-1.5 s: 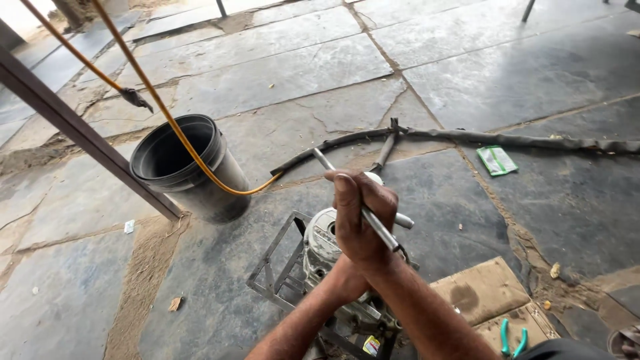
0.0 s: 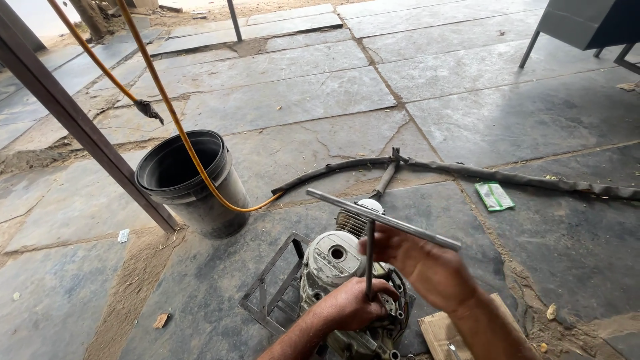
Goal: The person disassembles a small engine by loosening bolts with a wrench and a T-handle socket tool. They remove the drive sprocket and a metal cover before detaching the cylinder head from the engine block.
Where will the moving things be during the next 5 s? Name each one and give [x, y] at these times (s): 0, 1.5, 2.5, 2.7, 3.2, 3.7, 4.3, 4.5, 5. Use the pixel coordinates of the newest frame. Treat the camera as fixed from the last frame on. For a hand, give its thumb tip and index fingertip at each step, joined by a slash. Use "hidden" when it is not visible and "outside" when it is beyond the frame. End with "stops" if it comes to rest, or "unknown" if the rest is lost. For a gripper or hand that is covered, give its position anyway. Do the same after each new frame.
metal T-handle socket wrench: [369, 258] [387, 256] [375, 249] [391, 226] [385, 232] [361, 234] [337, 229] [338, 232] [357, 228]
left hand: [383, 312]/[396, 299] [393, 300]/[383, 300] [391, 295]/[378, 294] [388, 288]/[383, 279] [370, 286]/[369, 275] [351, 291]/[346, 280] [340, 289]/[338, 281] [331, 295]/[332, 290] [332, 297]/[339, 267]
right hand: [412, 234]/[380, 236] [368, 265]/[367, 235] [372, 259]/[368, 248] [379, 238]/[382, 231] [373, 242]/[374, 233] [345, 247]/[347, 235] [317, 256]/[323, 253] [314, 253]/[328, 250] [331, 247]/[333, 228]

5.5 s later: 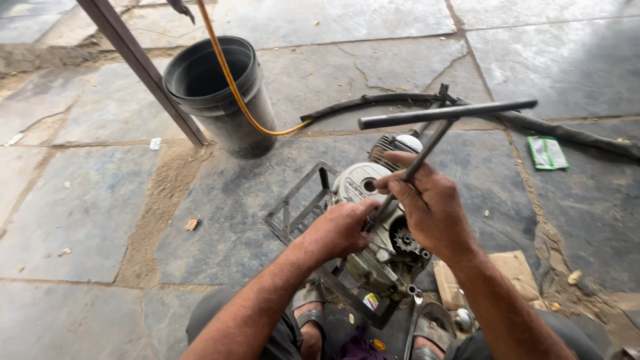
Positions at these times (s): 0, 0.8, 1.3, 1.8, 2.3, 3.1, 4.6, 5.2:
metal T-handle socket wrench: [410, 173] [454, 218] [450, 240] [445, 242] [447, 245] [470, 229] [463, 239] [461, 241]
left hand: [365, 235]/[378, 204] [357, 236]/[366, 215] [359, 238]/[358, 226] [358, 238]/[360, 224] [359, 240]/[358, 224] [362, 233]/[363, 233] [351, 234]/[359, 233] [353, 238]/[362, 233]
right hand: [396, 182]/[389, 160] [451, 228]/[441, 199] [438, 251]/[416, 217] [436, 252]/[414, 220] [435, 252]/[412, 219] [459, 236]/[444, 198] [450, 241]/[439, 202] [447, 242]/[434, 205]

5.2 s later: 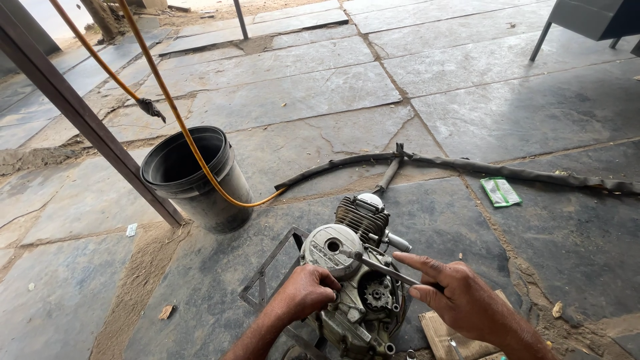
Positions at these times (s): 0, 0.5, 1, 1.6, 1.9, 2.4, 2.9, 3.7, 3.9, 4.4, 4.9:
metal T-handle socket wrench: [425, 286] [416, 303] [417, 306] [418, 306] [419, 305] [418, 300] [416, 302] [422, 300] [422, 304] [440, 254] [418, 247]
left hand: [327, 298]/[337, 291] [333, 293]/[337, 291] [334, 293]/[335, 293] [335, 294]/[339, 292] [336, 300]/[338, 297] [336, 298]/[338, 293] [334, 297]/[336, 294] [337, 299]/[335, 296] [333, 300]/[332, 298] [323, 262]/[321, 259] [320, 270]/[307, 247]
right hand: [413, 289]/[395, 253] [399, 307]/[378, 282] [401, 312]/[378, 292] [401, 311]/[376, 291] [403, 312]/[382, 292] [398, 303]/[378, 280] [395, 304]/[378, 282] [395, 307]/[390, 288] [393, 308]/[388, 289] [416, 254]/[413, 248] [400, 248]/[397, 237]

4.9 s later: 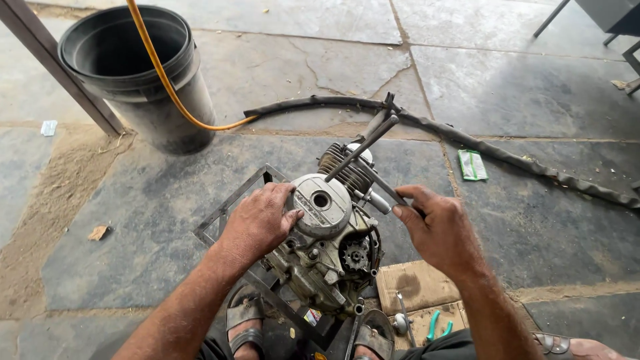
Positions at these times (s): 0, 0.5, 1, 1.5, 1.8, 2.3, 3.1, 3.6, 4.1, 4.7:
metal T-handle socket wrench: [415, 212] [406, 215] [396, 220] [401, 218] [406, 219] [416, 221] [452, 228] [516, 248] [425, 286] [398, 278]
left hand: [301, 216]/[289, 189] [302, 216]/[297, 189] [313, 229]/[303, 184] [330, 246]/[315, 198] [335, 244]/[320, 194] [332, 238]/[315, 193] [337, 234]/[324, 199] [334, 246]/[325, 183] [348, 243]/[341, 177] [346, 243]/[342, 182]
right hand: [396, 210]/[394, 197] [396, 216]/[396, 203] [393, 223]/[391, 192] [395, 224]/[394, 193] [394, 224]/[392, 191] [399, 226]/[396, 194] [447, 188]/[443, 174] [500, 204]/[492, 191] [427, 257]/[429, 248] [395, 254]/[398, 246]

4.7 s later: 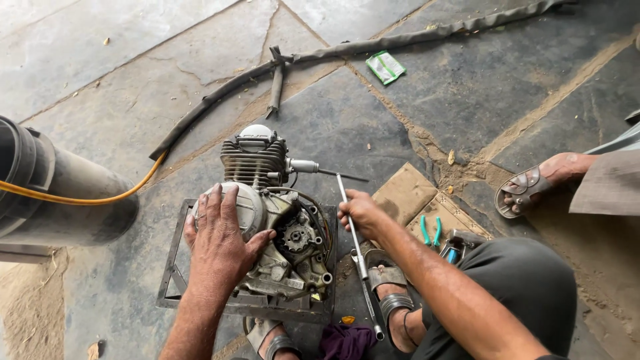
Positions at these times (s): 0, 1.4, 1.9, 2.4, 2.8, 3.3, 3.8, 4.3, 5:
metal T-handle socket wrench: [352, 225] [364, 225] [389, 226] [373, 212] stops
left hand: [273, 235]/[230, 186] [268, 239]/[230, 191] [265, 238]/[227, 191] [264, 234]/[229, 188] [268, 234]/[233, 187] [271, 235]/[236, 188] [273, 235]/[240, 185] [274, 234]/[240, 184] [278, 235]/[246, 181]
right hand: [343, 203]/[345, 193] [363, 208]/[362, 201] [390, 215]/[388, 215] [361, 225]/[360, 221] [348, 244]/[347, 241] [426, 244]/[422, 244] [408, 238]/[414, 243] [403, 252]/[414, 240] [413, 252]/[419, 248]

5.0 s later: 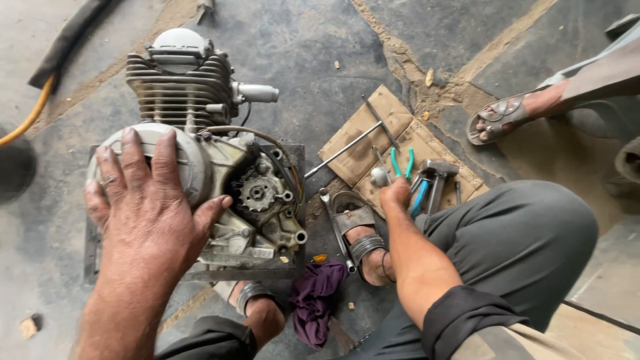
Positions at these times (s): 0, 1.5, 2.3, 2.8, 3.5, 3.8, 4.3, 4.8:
small round silver metal cap: [380, 177] [380, 169] [196, 229] [126, 250] [196, 200] [212, 179] [219, 143] [156, 167]
left hand: [226, 204]/[163, 133] [218, 220]/[149, 142] [206, 196]/[202, 156] [217, 202]/[215, 183] [237, 203]/[237, 174] [248, 188]/[239, 158] [241, 160]/[230, 129] [212, 165]/[200, 133]
right hand: [388, 189]/[394, 184] [376, 167]/[382, 165] [289, 173]/[262, 127] [222, 215]/[156, 176] [230, 176]/[214, 161] [237, 164]/[225, 154] [251, 125]/[249, 125] [232, 196]/[199, 101]

